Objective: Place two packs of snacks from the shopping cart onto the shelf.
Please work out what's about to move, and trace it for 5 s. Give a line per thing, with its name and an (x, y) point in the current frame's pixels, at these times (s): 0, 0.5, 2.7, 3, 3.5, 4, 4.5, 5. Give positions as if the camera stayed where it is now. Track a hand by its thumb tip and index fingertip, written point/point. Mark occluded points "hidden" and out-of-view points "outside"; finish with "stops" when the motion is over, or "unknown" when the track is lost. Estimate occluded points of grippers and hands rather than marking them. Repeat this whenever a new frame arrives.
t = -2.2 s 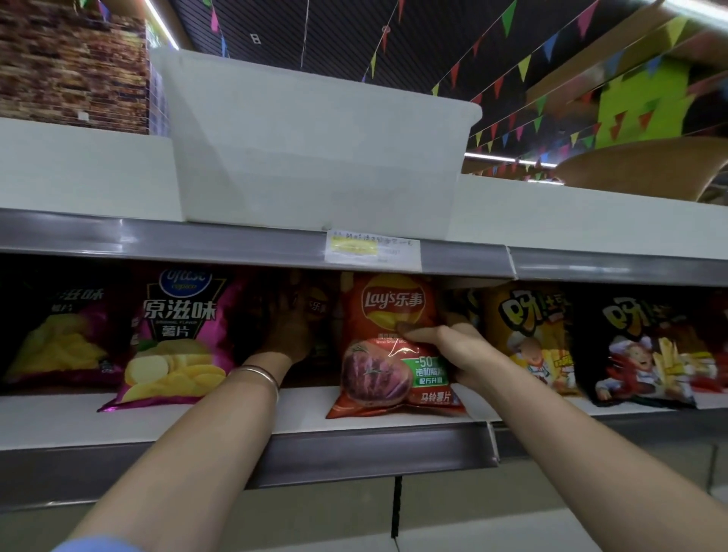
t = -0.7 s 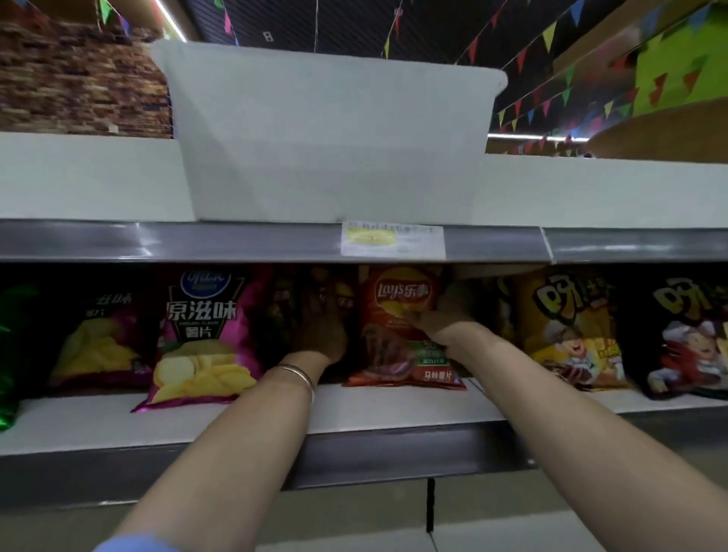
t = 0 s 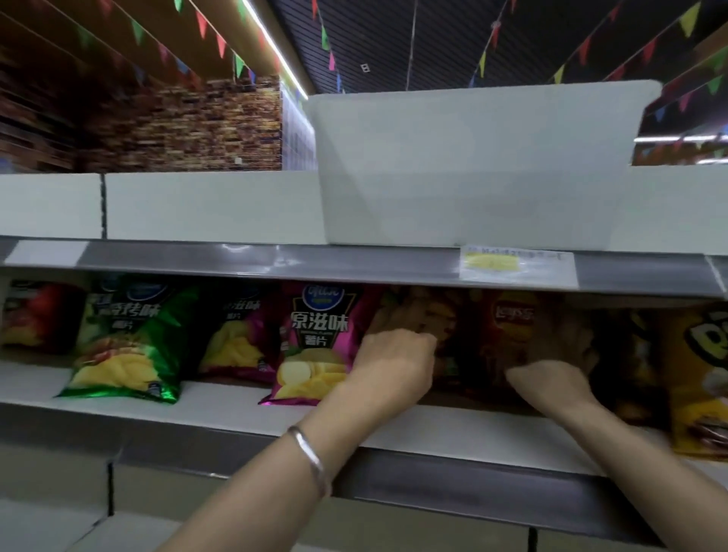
magenta chip bag: (320, 341) (326, 343) (264, 336) (261, 334) (270, 336) (272, 334) (256, 336) (256, 336)
left hand: (420, 341)/(432, 326) (342, 362)/(304, 321) (279, 348)/(240, 289) (257, 354)/(234, 299) (295, 353)/(248, 300) (303, 357)/(248, 290) (346, 353)/(343, 313) (386, 354)/(392, 303)
right hand: (491, 355)/(520, 355) (327, 340)/(339, 340) (329, 329)/(366, 315) (335, 330)/(365, 316) (348, 330)/(372, 322) (406, 322)/(427, 288) (413, 331)/(418, 286) (411, 335)/(419, 291)

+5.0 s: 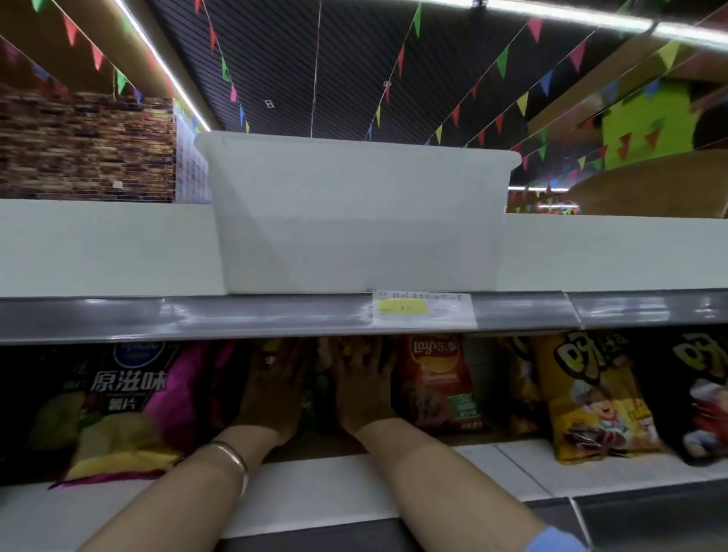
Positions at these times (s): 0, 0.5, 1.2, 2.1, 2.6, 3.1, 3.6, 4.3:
left hand: (301, 403)/(305, 345) (302, 419)/(297, 357) (292, 447)/(265, 413) unknown
right hand: (327, 379)/(332, 331) (325, 387)/(328, 329) (308, 448)/(326, 415) unknown

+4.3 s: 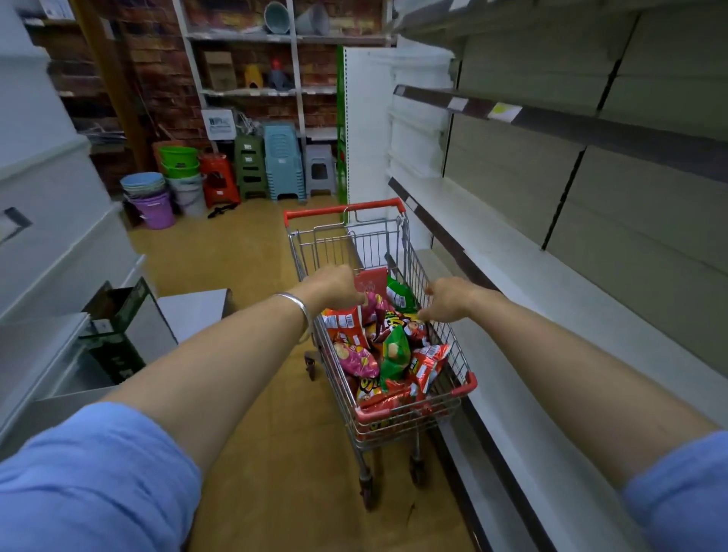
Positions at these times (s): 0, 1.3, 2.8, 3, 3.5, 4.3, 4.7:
green Lay's chip bag: (394, 354) (397, 341) (411, 291) (503, 312) hidden hidden hidden
dark brown potato stick bag: (398, 326) (390, 317) (476, 262) (585, 285) hidden hidden hidden
left hand: (371, 298)/(352, 291) (415, 347)/(378, 340) (388, 277)/(411, 281) (468, 262)/(502, 289) unknown
right hand: (416, 313)/(429, 293) (408, 331)/(399, 303) (461, 287)/(513, 261) (559, 316)/(639, 286) unknown

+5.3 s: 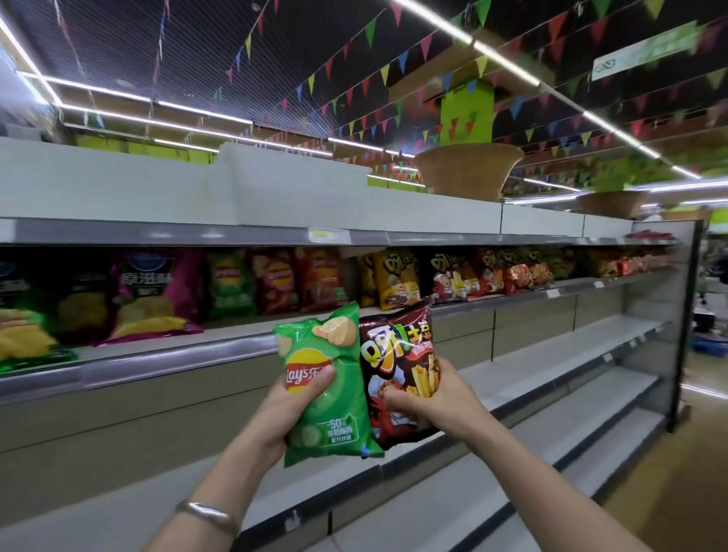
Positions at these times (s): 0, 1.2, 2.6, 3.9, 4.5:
green Lay's chip bag: (325, 385) (439, 303) (467, 285) (446, 293) (440, 296)
dark brown potato stick bag: (399, 371) (505, 297) (459, 274) (455, 276) (449, 279)
left hand: (345, 373)/(332, 369) (463, 303)/(430, 295) (493, 288)/(451, 283) (459, 289)/(437, 288) (455, 292)/(429, 290)
right hand: (384, 396)/(410, 361) (501, 304)/(504, 300) (461, 281)/(455, 272) (461, 287)/(452, 281) (459, 267)/(452, 265)

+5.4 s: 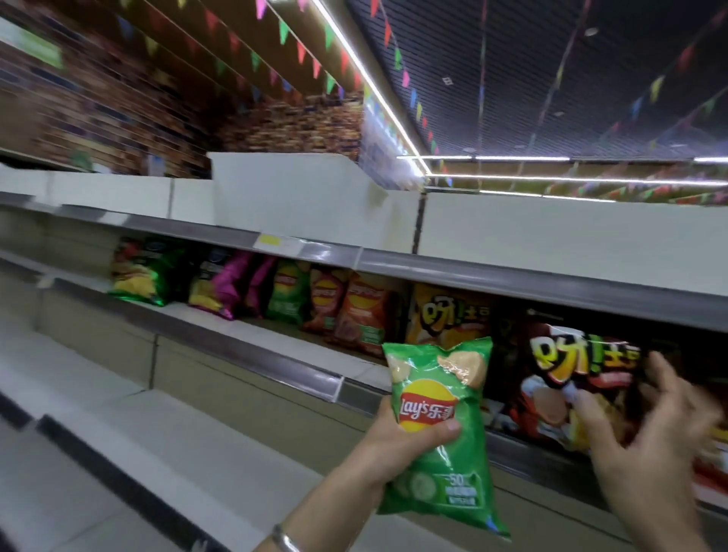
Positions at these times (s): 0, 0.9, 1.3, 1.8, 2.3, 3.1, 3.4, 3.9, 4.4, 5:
green Lay's chip bag: (440, 430) (265, 315) (246, 299) (262, 292) (260, 288) hidden hidden hidden hidden hidden
left hand: (467, 441)/(424, 402) (202, 318)/(200, 318) (223, 313)/(222, 303) (254, 305)/(251, 290) (238, 305)/(243, 290) (6, 289)/(22, 284) outside outside outside outside
right hand: (577, 396)/(640, 352) (249, 317)/(274, 305) (236, 312)/(257, 301) (251, 306)/(266, 303) (251, 299)/(287, 296) (19, 276)/(59, 258) outside outside outside outside

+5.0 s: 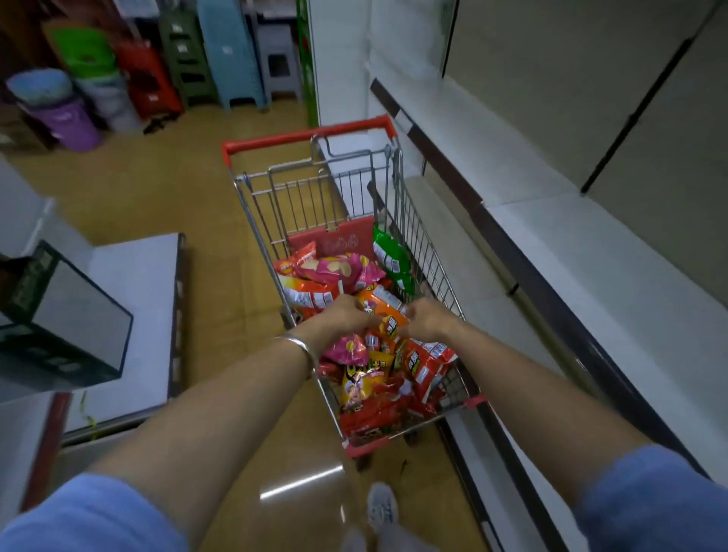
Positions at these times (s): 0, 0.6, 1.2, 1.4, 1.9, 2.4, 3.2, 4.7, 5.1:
red potato stick bag: (375, 412) (375, 412) (373, 370) (363, 329) (345, 294) (347, 332) (617, 457) hidden hidden
orange and white potato stick bag: (424, 366) (420, 358) (406, 321) (417, 285) (433, 261) (462, 313) outside hidden hidden
left hand: (382, 318)/(372, 318) (371, 430)/(365, 389) (366, 377)/(361, 358) (349, 331)/(349, 325) (332, 277)/(326, 258) (325, 276)/(338, 287) (590, 326)/(606, 350) unknown
right hand: (396, 331)/(409, 325) (434, 385)/(412, 344) (420, 324)/(414, 305) (428, 284)/(428, 271) (457, 240)/(456, 237) (521, 258)/(510, 262) outside unknown

